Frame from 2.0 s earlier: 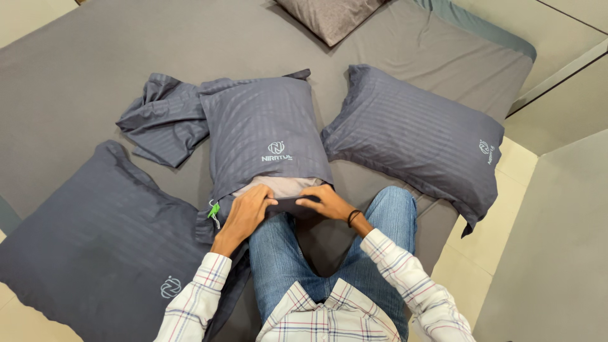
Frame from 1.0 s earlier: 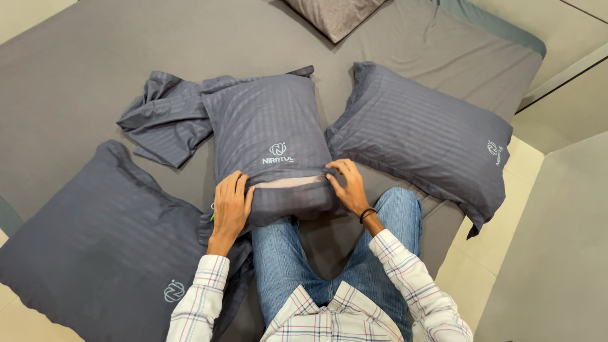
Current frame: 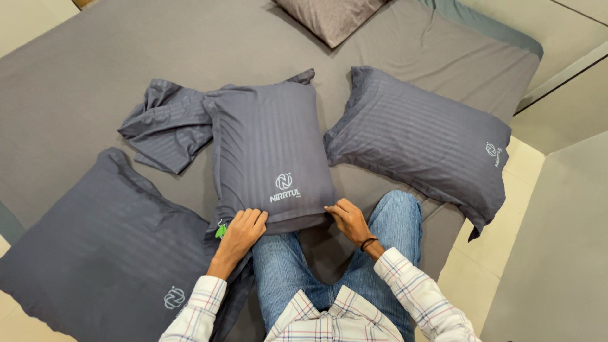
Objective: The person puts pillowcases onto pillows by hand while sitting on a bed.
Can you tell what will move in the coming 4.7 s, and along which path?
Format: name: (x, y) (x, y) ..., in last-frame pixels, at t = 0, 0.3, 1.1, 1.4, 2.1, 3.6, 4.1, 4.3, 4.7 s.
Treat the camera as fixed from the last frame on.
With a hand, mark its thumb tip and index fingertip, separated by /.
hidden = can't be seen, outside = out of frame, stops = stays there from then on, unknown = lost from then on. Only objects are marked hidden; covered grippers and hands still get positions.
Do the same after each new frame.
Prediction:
pillow in gray striped case with green tag: (270, 155) (270, 154) (265, 125) (271, 145) (272, 146) (266, 148) (264, 156) (272, 161) (267, 157)
left hand: (264, 226)/(265, 213) (229, 195)/(211, 188) (211, 175)/(204, 185) (214, 183)/(212, 193) (216, 195)/(216, 202) (210, 198)/(206, 202) (196, 201)/(193, 208) (216, 207)/(211, 206) (275, 196)/(266, 171)
right hand: (331, 211)/(328, 206) (343, 191)/(340, 180) (330, 154)/(332, 158) (333, 161)/(334, 171) (336, 176)/(343, 169) (324, 165)/(326, 168) (315, 203)/(317, 197) (334, 186)/(334, 186) (327, 184)/(335, 171)

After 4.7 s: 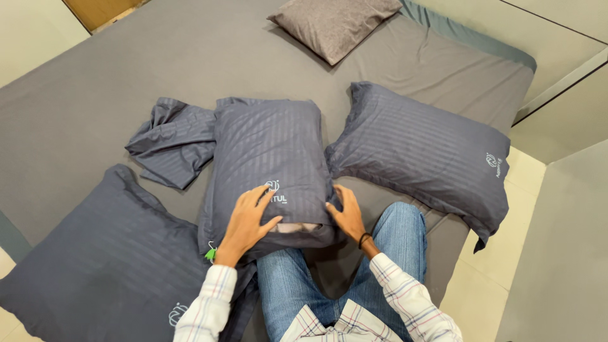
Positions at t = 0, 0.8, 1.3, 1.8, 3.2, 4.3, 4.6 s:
pillow in gray striped case with green tag: (269, 176) (269, 176) (276, 177) (270, 175) (305, 79) (293, 144) (295, 139)
left hand: (277, 216)/(268, 191) (300, 214)/(306, 187) (228, 222)/(231, 206) (228, 237)/(228, 224) (237, 111)/(224, 93) (219, 192)/(213, 192) (228, 195)/(219, 191)
right hand: (329, 202)/(338, 188) (315, 229)/(315, 226) (318, 220)/(319, 209) (331, 202)/(329, 195) (372, 104)/(375, 100) (360, 186)/(364, 186) (360, 189)/(365, 185)

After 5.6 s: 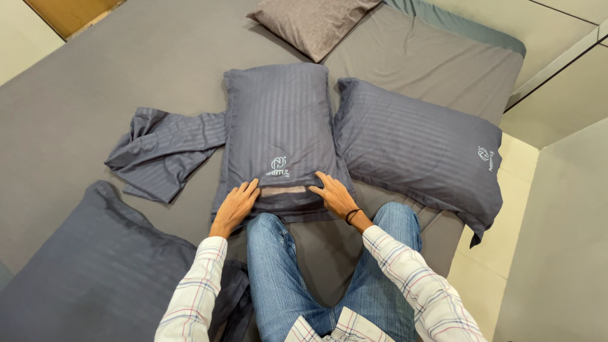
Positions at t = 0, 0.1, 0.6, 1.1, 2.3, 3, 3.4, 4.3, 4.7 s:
pillow in gray striped case with green tag: (282, 143) (283, 143) (280, 141) (280, 141) (276, 136) (269, 127) (275, 129) (274, 138) (274, 137)
left hand: (251, 199)/(256, 189) (259, 202)/(256, 192) (252, 183)/(252, 178) (229, 203)/(234, 192) (268, 164)/(264, 148) (291, 138)/(279, 113) (295, 139)/(282, 113) (226, 95)/(220, 103) (222, 116)/(215, 120)
right hand: (326, 197)/(310, 187) (319, 194)/(309, 182) (315, 178)/(315, 174) (333, 189)/(329, 183) (313, 161)/(313, 146) (285, 144)/(289, 117) (288, 90)/(299, 67) (272, 101)/(281, 77) (273, 101)/(281, 78)

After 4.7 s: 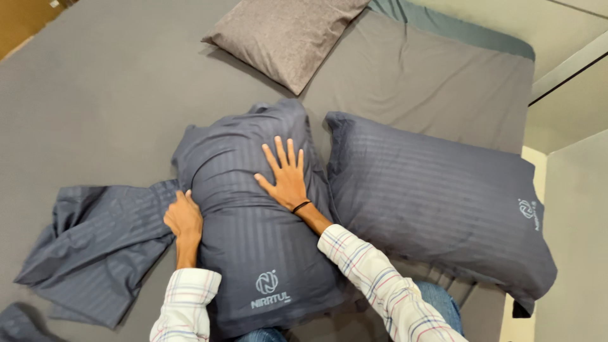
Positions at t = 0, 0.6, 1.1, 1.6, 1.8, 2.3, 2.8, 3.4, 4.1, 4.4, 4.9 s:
left hand: (190, 191)/(182, 196) (229, 181)/(228, 181) (230, 184)/(229, 186) (228, 182)/(227, 184) (226, 181)/(225, 184) (225, 182)/(224, 185) (226, 182)/(225, 184) (227, 181)/(226, 183) (228, 183)/(226, 185) (227, 187)/(225, 191) (185, 151)/(177, 161)
right hand: (256, 177)/(265, 145) (306, 132)/(308, 131) (309, 125)/(307, 126) (309, 127)/(316, 133) (314, 128)/(322, 132) (294, 126)/(296, 122) (305, 116)/(305, 114) (301, 131)/(302, 126) (302, 179)/(304, 175) (300, 161)/(303, 156) (317, 113)/(323, 121)

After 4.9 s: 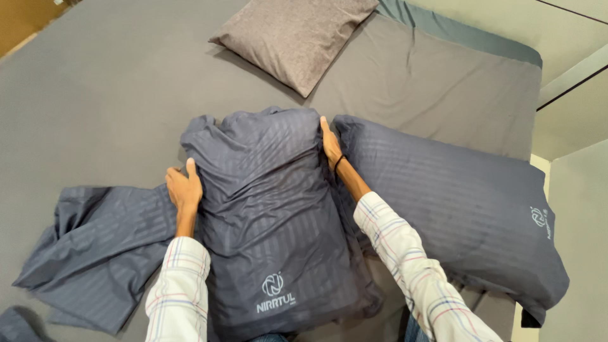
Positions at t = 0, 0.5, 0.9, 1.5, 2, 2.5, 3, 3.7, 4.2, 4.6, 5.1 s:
pillow in gray striped case with green tag: (271, 217) (265, 215) (267, 216) (258, 199) (261, 209) (259, 229) (265, 251) (288, 253) (329, 324) outside outside
left hand: (188, 158)/(180, 167) (176, 173)/(178, 183) (189, 167)/(176, 174) (149, 130)/(138, 131) (272, 161)/(265, 138) (278, 212)/(258, 172) (274, 245)/(250, 208) (230, 273)/(220, 286) (271, 334)/(276, 339) outside (334, 225)/(328, 208)
right hand: (321, 121)/(327, 129) (321, 140)/(326, 147) (321, 126)/(321, 135) (312, 95)/(311, 99) (264, 157)/(272, 128) (268, 203)/(276, 169) (267, 240)/(276, 201) (328, 268)/(354, 253) (389, 278)/(386, 263) (377, 337)/(374, 308) (528, 276)/(533, 251)

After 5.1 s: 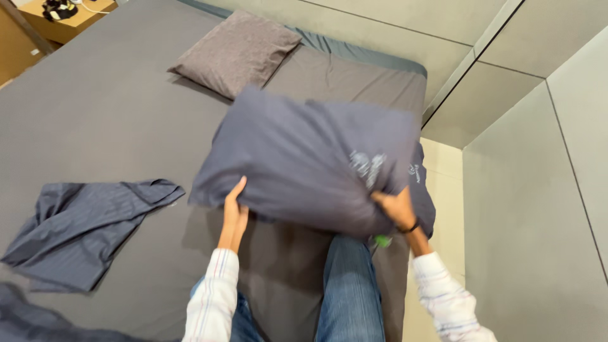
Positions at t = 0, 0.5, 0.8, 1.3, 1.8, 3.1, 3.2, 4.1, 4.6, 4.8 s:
pillow in gray striped case with green tag: (309, 161) (293, 99) stops
brown velvet pillow: (236, 54) (236, 54) (236, 54) (63, 41) (148, 134) (264, 215) (263, 214) (257, 227) (301, 257) (299, 256)
crumpled gray striped pillowcase: (81, 228) (81, 228) (81, 228) (81, 228) (81, 228) (81, 228) (81, 228) (114, 252) (121, 277) (125, 272)
left hand: (243, 179)/(244, 174) (244, 156)/(234, 150) (213, 152)/(203, 150) (137, 97)/(142, 106) (208, 212)/(209, 215) (195, 287)/(205, 278) (167, 269)/(171, 261) (154, 257)/(160, 250) (149, 260)/(141, 255) (156, 278)/(154, 235)
right hand: (373, 194)/(378, 180) (345, 137)/(342, 123) (261, 173)/(261, 147) (227, 209)/(221, 168) (246, 208)/(245, 178) (342, 234)/(334, 224) (324, 217)/(324, 207) (272, 201)/(280, 188) (303, 211)/(294, 176) (267, 219)/(248, 196)

